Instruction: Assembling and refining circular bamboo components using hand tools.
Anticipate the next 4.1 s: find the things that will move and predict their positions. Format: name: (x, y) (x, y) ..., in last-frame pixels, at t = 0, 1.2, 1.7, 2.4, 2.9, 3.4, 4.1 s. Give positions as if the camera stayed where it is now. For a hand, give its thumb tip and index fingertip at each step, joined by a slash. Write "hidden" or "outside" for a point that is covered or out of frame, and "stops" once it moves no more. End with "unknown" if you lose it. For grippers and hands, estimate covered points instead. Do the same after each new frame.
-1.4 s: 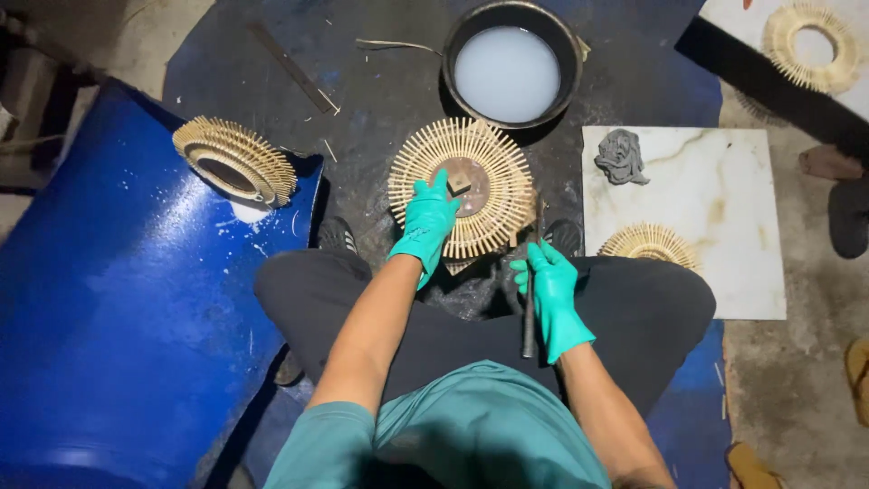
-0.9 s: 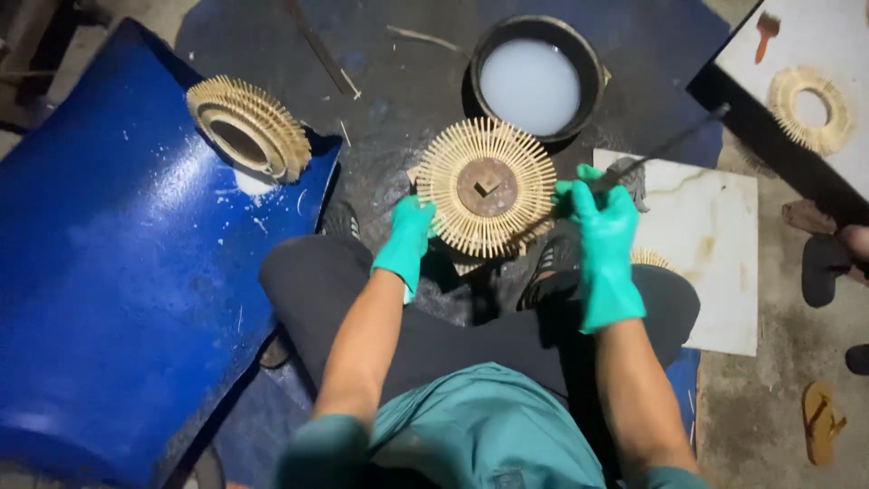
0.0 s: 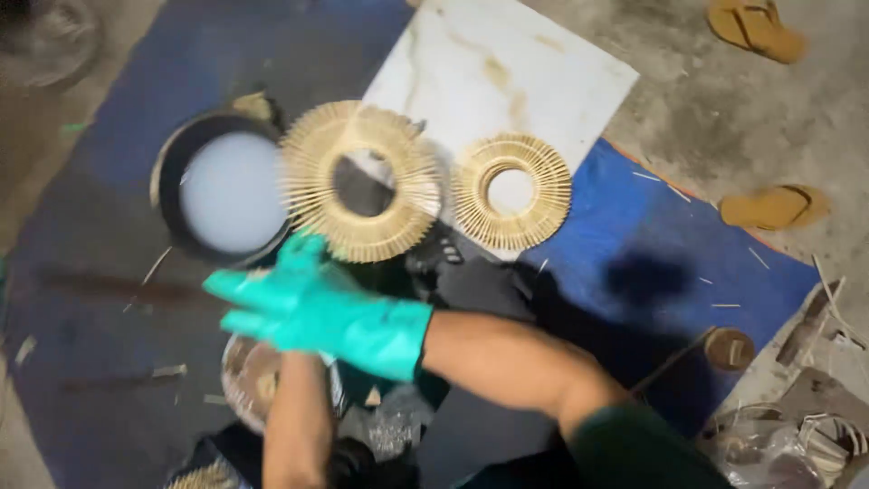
spoked bamboo ring: (361, 181) hidden hidden (538, 182) stops
spoked bamboo ring: hidden outside outside (207, 454) (293, 353) (301, 337) (366, 338)
long dark metal blade tool: hidden (258, 264) (240, 276) (303, 308) (376, 274) (418, 291) (409, 285)
left hand: (349, 267)/(342, 255) (221, 480)/outside outside outside (296, 464)/(278, 443) (302, 436)/(279, 439) (363, 389)/(343, 390)
right hand: (259, 321)/(237, 271) (269, 279)/(269, 257) (253, 291)/(254, 268) (288, 323)/(288, 321) (353, 288)/(346, 278) (374, 264)/(360, 279) (394, 303)/(401, 299)

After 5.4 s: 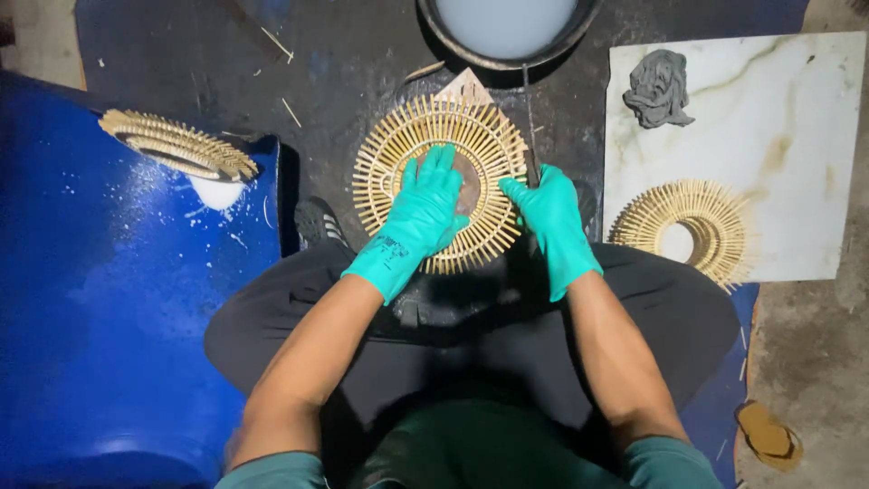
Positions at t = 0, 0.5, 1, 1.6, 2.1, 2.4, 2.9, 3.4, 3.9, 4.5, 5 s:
spoked bamboo ring: (440, 183) (439, 180) (448, 187) (460, 175) (455, 178) (456, 184) (465, 184) (456, 189) (458, 188) (451, 181) (442, 189)
long dark metal blade tool: (532, 166) (528, 160) (573, 143) (538, 115) (553, 145) (538, 135) (541, 129) (536, 128) (537, 130) (625, 154) (559, 148)
left hand: (465, 221)/(454, 173) (462, 217)/(455, 165) (459, 230)/(477, 173) (478, 218)/(494, 166) (457, 213)/(448, 161) (468, 222)/(470, 154) (469, 224)/(475, 155) (454, 237)/(477, 178) (452, 229)/(482, 181) (451, 223)/(440, 153) (438, 223)/(418, 169)
right hand: (503, 182)/(516, 185) (504, 176)/(522, 168) (529, 157)/(554, 152) (503, 151)/(524, 139) (511, 158)/(530, 156) (495, 160)/(520, 144) (508, 157)/(511, 136) (492, 160)/(533, 146) (496, 157)/(535, 145) (616, 143)/(603, 162) (525, 167)/(546, 163)

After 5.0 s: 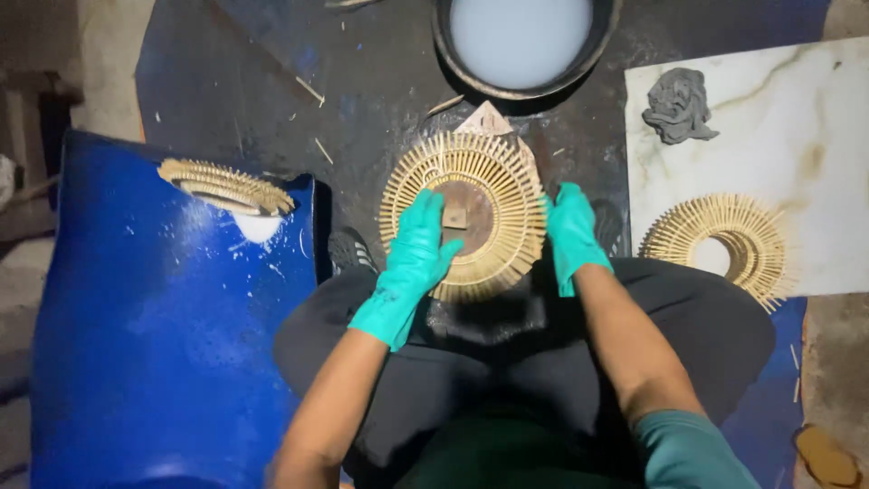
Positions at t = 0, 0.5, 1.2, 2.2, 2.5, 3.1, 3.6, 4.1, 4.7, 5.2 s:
spoked bamboo ring: (463, 216) (475, 231) (473, 237) (470, 224) (463, 219) (461, 219) (463, 205) (468, 207) stops
long dark metal blade tool: (585, 179) (520, 175) (520, 175) (520, 175) (556, 195) (651, 247) hidden (733, 421) (671, 373) (689, 432)
round turntable jig with square peg: (459, 217) (459, 217) (459, 217) (459, 217) (458, 222) (456, 218) (458, 204) (466, 208) stops
left hand: (460, 249)/(440, 197) (464, 206)/(460, 190) (459, 198)/(452, 195) (472, 263)/(442, 220) (469, 256)/(435, 213) (465, 257)/(441, 198) (469, 241)/(443, 179) (472, 252)/(465, 184) (468, 249)/(479, 190) (474, 247)/(483, 188)
right hand: (544, 190)/(565, 185) (559, 193)/(549, 193) (476, 198)/(487, 194) (558, 193)/(587, 202) (541, 207)/(573, 199) (584, 218)/(573, 213) (694, 285)/(699, 233) (590, 280)/(581, 249) (563, 290)/(547, 270) (582, 305)/(575, 318)

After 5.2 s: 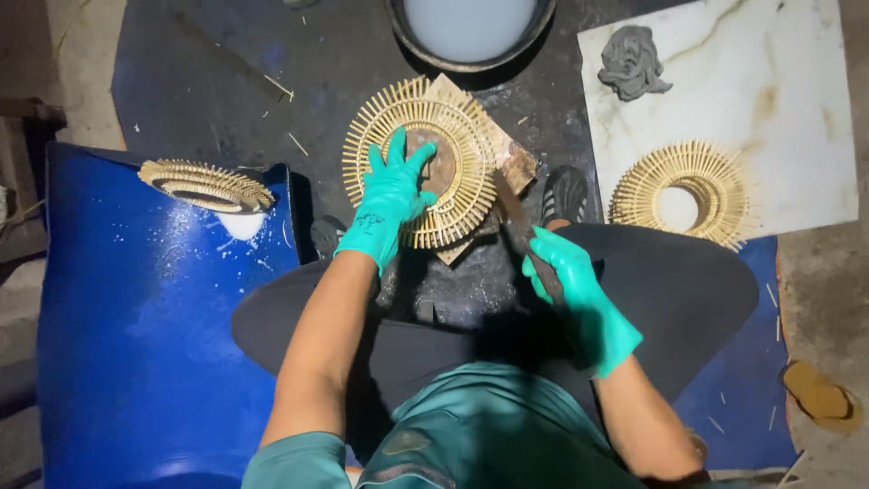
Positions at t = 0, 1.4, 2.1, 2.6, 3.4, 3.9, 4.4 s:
spoked bamboo ring: (422, 163) (434, 165) (436, 174) (436, 176) (435, 180) (427, 180) (428, 181)
long dark metal blade tool: (535, 251) (533, 271) (512, 265) (532, 257) (536, 261) (488, 227) (529, 251)
left hand: (432, 205)/(432, 148) (446, 200)/(418, 141) (450, 207)/(417, 149) (443, 212)/(420, 151) (446, 215)/(425, 153) (446, 214)/(412, 156) (440, 219)/(416, 158)
right hand: (533, 241)/(529, 256) (536, 238)/(532, 252) (518, 218)/(510, 205) (548, 228)/(546, 212) (538, 239)/(527, 238) (509, 219)/(499, 210) (541, 223)/(536, 230)

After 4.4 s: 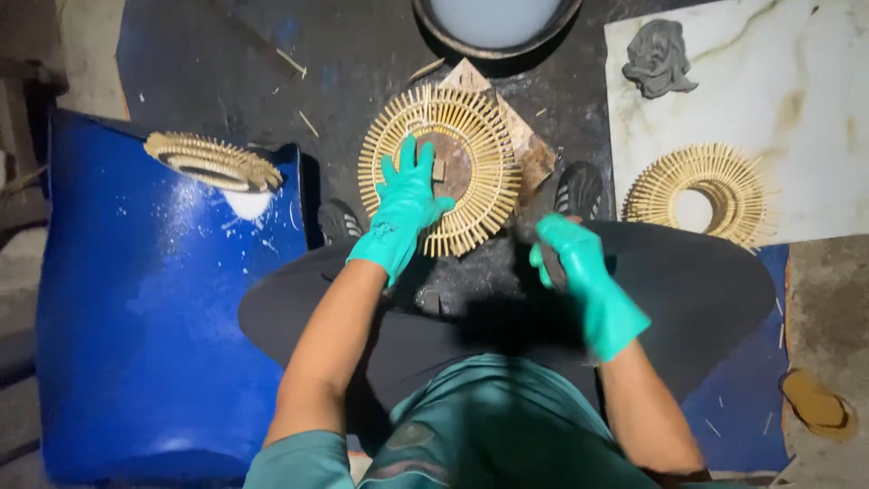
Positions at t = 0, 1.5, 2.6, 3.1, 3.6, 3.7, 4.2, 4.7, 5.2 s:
spoked bamboo ring: (439, 170) (439, 166) (437, 162) (436, 161) (443, 155) (439, 157) (436, 155) (444, 158) (449, 153)
long dark metal blade tool: (547, 255) (546, 265) (519, 235) (541, 238) (534, 230) (514, 237) (539, 258) (546, 258) (527, 227)
left hand: (449, 209)/(428, 146) (450, 203)/(419, 138) (451, 200)/(442, 139) (445, 201)/(444, 139) (445, 196)/(421, 132) (443, 199)/(420, 135) (447, 196)/(419, 132) (433, 200)/(436, 136) (456, 194)/(449, 132)
right hand: (554, 220)/(548, 226) (549, 243)/(534, 245) (521, 219)/(507, 228) (545, 224)/(528, 230) (550, 215)/(542, 198) (523, 219)/(508, 221) (556, 234)/(540, 249) (549, 233)/(534, 247) (532, 216)/(520, 209)

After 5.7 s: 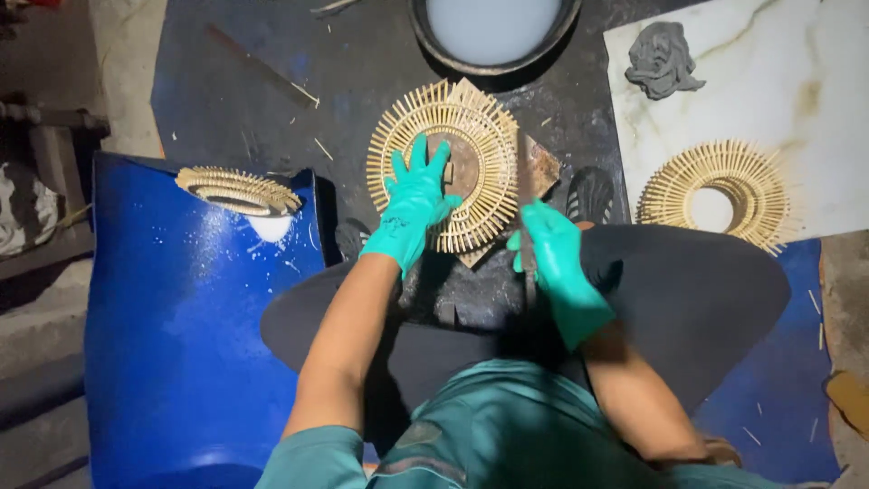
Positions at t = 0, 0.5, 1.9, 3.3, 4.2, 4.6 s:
spoked bamboo ring: (447, 167) (446, 165) (457, 177) (460, 191) (453, 169) (438, 176)
long dark metal blade tool: (528, 238) (543, 251) (550, 239) (479, 229) stops
round turntable jig with square peg: (447, 170) (445, 167) (452, 176) (406, 180) stops
left hand: (456, 207)/(446, 146) (461, 201)/(440, 145) (467, 211)/(446, 152) (406, 211)/(402, 191) (397, 192)/(401, 174) (383, 190)/(377, 164)
right hand: (532, 213)/(517, 224) (544, 240)/(529, 241) (553, 220)/(541, 209) (560, 129)/(576, 136) (472, 74)/(492, 64) (555, 39)/(567, 36)

